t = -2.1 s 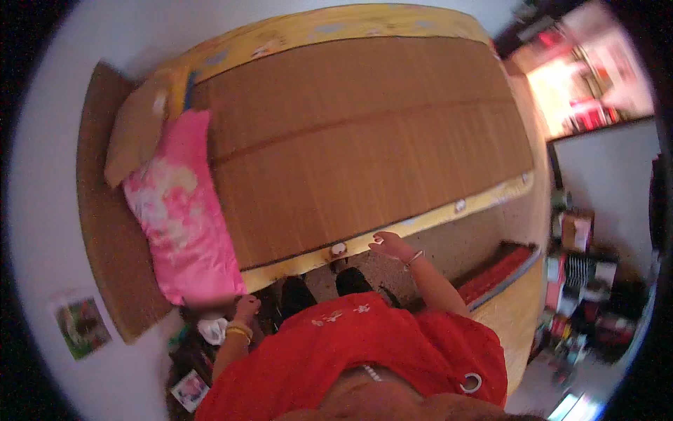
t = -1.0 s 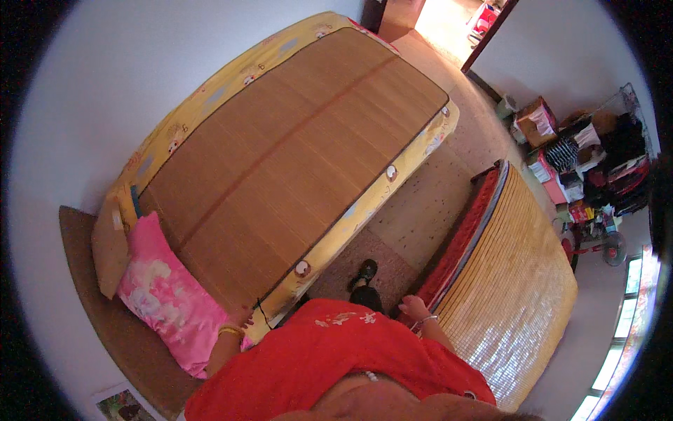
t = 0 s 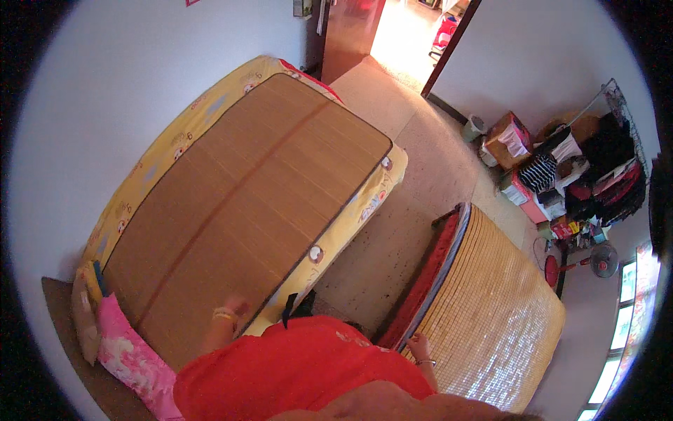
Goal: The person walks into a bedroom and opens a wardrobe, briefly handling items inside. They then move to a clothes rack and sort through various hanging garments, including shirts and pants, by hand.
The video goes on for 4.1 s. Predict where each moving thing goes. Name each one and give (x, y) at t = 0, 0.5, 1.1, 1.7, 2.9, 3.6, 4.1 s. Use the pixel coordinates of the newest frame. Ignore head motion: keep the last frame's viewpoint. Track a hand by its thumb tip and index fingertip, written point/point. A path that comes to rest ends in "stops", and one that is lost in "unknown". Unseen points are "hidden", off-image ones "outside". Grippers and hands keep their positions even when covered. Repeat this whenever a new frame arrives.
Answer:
left hand: (249, 300)/(248, 305) (303, 246)/(301, 248) (290, 230)/(287, 231) (406, 145)/(402, 138) (367, 157)/(366, 161) (374, 152)/(374, 158) (316, 121)/(309, 133)
right hand: (407, 340)/(413, 335) (438, 314)/(442, 313) (466, 267)/(468, 266) (456, 210)/(458, 209) (475, 144)/(473, 142) (466, 127)/(464, 124) (437, 95)/(435, 95)

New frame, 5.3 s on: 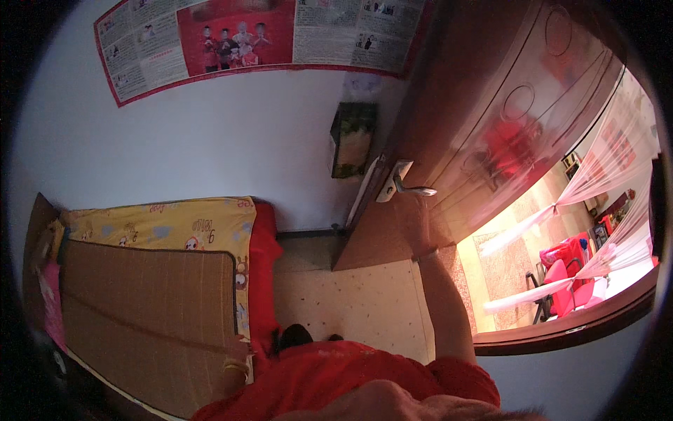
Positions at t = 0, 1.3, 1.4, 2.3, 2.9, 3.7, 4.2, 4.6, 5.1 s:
dark red wooden door: (484, 126) (550, 246) (554, 249) (538, 247) (543, 227) (544, 256) (546, 246) (538, 234) (534, 238)
teal tote bag: hidden (566, 146) (566, 146) (566, 146) (566, 146) (566, 146) (566, 146) (594, 195) (542, 156)
black shoulder bag: hidden (499, 170) (499, 170) (499, 170) (499, 170) (499, 170) (503, 168) (507, 176) (515, 181)
left hand: (243, 336)/(248, 338) (288, 272)/(289, 274) (290, 271)/(291, 273) (298, 274)/(296, 275) (340, 269)/(340, 272) (437, 199)/(439, 205) (498, 163)/(503, 174) (504, 179)/(505, 192) (501, 205)/(505, 214)
right hand: (398, 209)/(403, 197) (448, 291)/(468, 283) (461, 295)/(481, 293) (497, 317)/(500, 320) (498, 316)/(501, 319) (501, 347)/(499, 347) (489, 343)/(489, 342) (494, 330)/(489, 333) (494, 336)/(490, 339)

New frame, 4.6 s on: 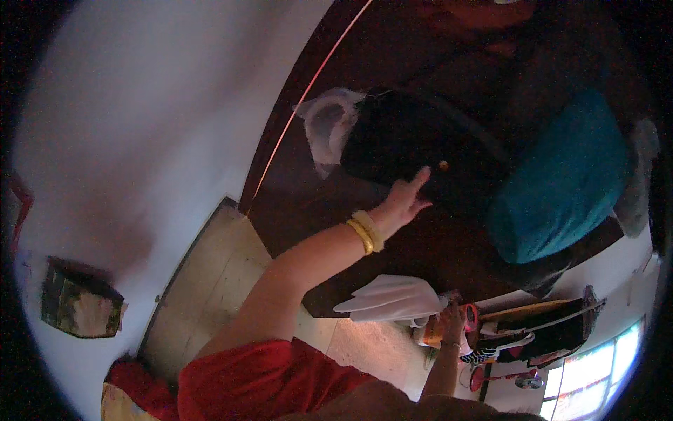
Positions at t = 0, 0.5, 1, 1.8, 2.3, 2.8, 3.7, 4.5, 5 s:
dark red wooden door: (436, 174) (429, 175) (422, 169) (485, 128) stops
black shoulder bag: (421, 153) (418, 144) (418, 144) (414, 146) (443, 194) (438, 215) (444, 198) (420, 175) (416, 173)
clear plastic bag with tape roll: (330, 126) (330, 126) (330, 126) (330, 126) (330, 126) (339, 140) (349, 120) (347, 149) (347, 149)
rust and cream bucket hat: (473, 21) (473, 21) (473, 21) (473, 21) (473, 21) (473, 21) (473, 21) (473, 21) (503, 32)
left hand: (425, 166)/(427, 183) (414, 190)/(419, 195) (310, 154)/(314, 159) (360, 168)/(357, 164) (368, 153)/(369, 155) (334, 124)/(337, 112) (344, 98)/(338, 97) (424, 37)/(416, 15) (456, 11)/outside
right hand: (456, 304)/(453, 309) (454, 303)/(451, 305) (449, 300)/(448, 301) (399, 301)/(391, 301) (412, 218)/(411, 213) (417, 232)/(415, 229) (411, 227)/(410, 225) (395, 212)/(388, 211) (397, 216)/(392, 214)

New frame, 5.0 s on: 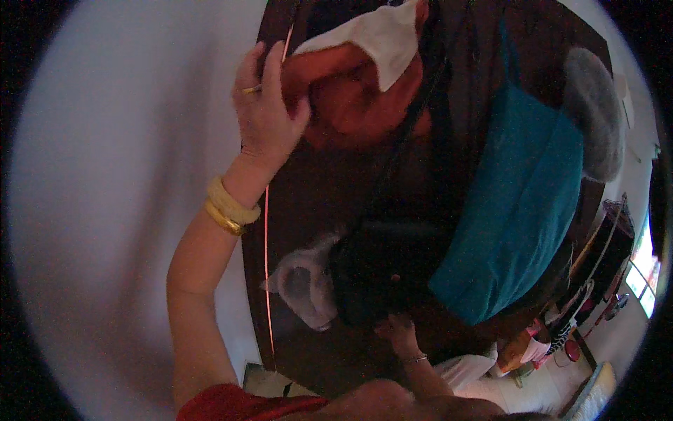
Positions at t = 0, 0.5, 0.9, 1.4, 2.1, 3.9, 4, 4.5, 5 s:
dark red wooden door: (415, 189) (415, 189) (415, 189) (415, 189) (415, 189) (415, 189) (469, 298) (458, 303) (469, 294)
teal tote bag: (512, 202) (512, 202) (512, 202) (512, 202) (526, 212) (506, 245) stops
black shoulder bag: (387, 268) (396, 271) (402, 275) (384, 291) stops
rust and cream bucket hat: (352, 79) (375, 83) (348, 85) (336, 83) (464, 93) (464, 93) (464, 93) hidden hidden
left hand: (304, 92)/(284, 46) (422, 102)/(426, 95) (268, 21)/(266, 26) (260, 62)/(247, 59) (435, 292)/(414, 266) (322, 300)/(325, 299) (293, 366)/(299, 365) outside outside
right hand: (397, 313)/(391, 313) (398, 316)/(395, 316) (407, 317)/(402, 320) (401, 322)/(395, 323) (477, 354)/(469, 355) (553, 298)/(550, 291) (541, 302)/(530, 297) (536, 304)/(528, 301) (550, 321)/(547, 311)

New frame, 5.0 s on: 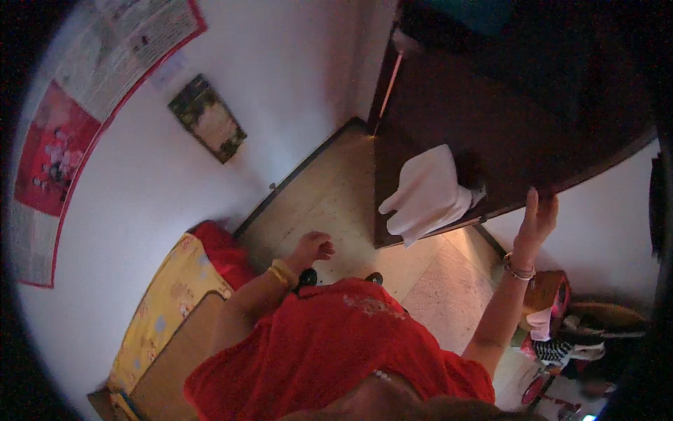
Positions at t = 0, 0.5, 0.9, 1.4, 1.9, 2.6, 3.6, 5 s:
dark red wooden door: (494, 116) (493, 102) (341, 83) (338, 74) (423, 72) stops
left hand: (327, 236)/(328, 240) (293, 239)/(295, 238) (309, 220)/(295, 186) (263, 164)/(253, 159) (321, 212)/(318, 214) (457, 204)/(454, 202) (498, 271)/(498, 267) (518, 317)/(519, 313)
right hand: (535, 191)/(543, 182) (421, 200)/(445, 181) (415, 261)/(428, 253) (415, 328)/(419, 331) (451, 320)/(453, 321) (417, 352)/(416, 353) (456, 385)/(455, 385) (582, 371)/(583, 366)

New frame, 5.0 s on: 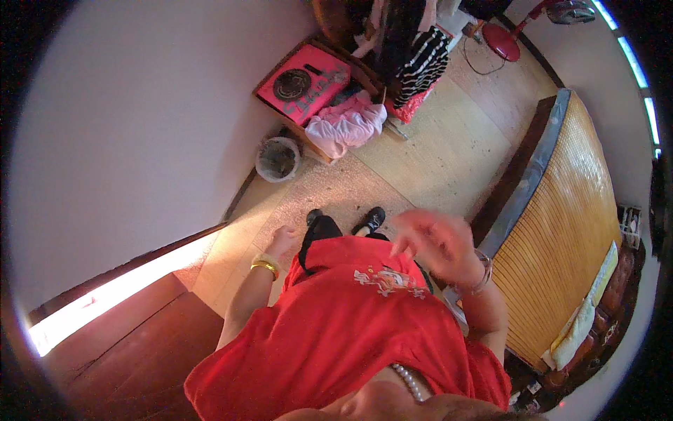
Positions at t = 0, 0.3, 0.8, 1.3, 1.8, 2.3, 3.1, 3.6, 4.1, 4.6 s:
left hand: (297, 238)/(293, 229) (294, 228)/(290, 222) (274, 170)/(273, 166) (295, 159)/(295, 154) (325, 156)/(324, 149) (388, 166)/(383, 162) (433, 72)/(427, 70) (428, 122)/(419, 122) (436, 153)/(429, 150) (418, 181)/(414, 183)
right hand: (412, 230)/(396, 221) (342, 318)/(294, 320) (210, 154)/(174, 153) (290, 96)/(250, 73) (538, 172)/(528, 154) (570, 173)/(564, 163) (559, 78)/(552, 72) (550, 58)/(544, 56) (523, 53)/(518, 53) (464, 34)/(460, 37)

